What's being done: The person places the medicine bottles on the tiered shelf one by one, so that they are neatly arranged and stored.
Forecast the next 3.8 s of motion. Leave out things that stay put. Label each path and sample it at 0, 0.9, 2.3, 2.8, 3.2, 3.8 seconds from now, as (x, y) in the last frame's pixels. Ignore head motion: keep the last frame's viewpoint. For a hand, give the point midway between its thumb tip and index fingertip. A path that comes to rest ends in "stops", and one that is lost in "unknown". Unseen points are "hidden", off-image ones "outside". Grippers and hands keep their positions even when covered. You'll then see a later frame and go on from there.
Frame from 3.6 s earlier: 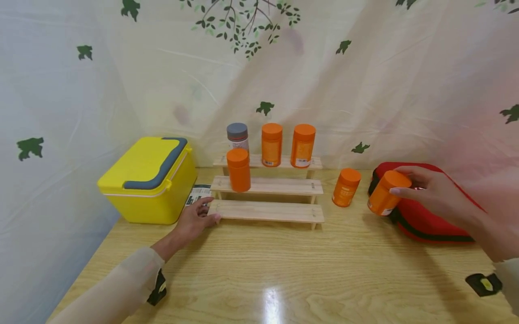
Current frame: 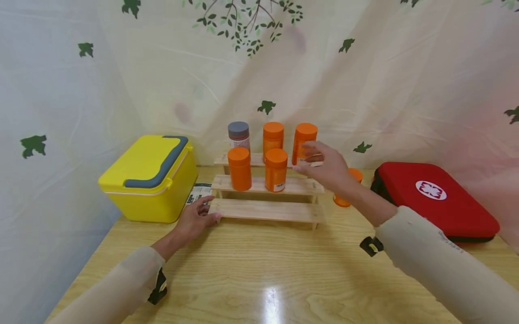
orange medicine bottle: (348, 189) (348, 189) (347, 187) (348, 188) (354, 177) (336, 172)
right hand: (299, 156) (382, 185) (347, 177) (349, 176) (355, 166) (336, 160)

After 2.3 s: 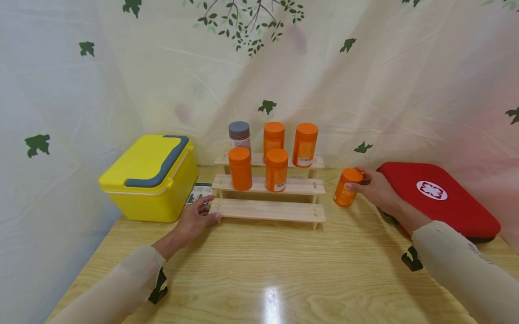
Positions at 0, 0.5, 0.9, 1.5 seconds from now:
orange medicine bottle: (348, 187) (348, 188) (354, 177) (337, 171)
right hand: (348, 177) (350, 176) (356, 166) (337, 160)

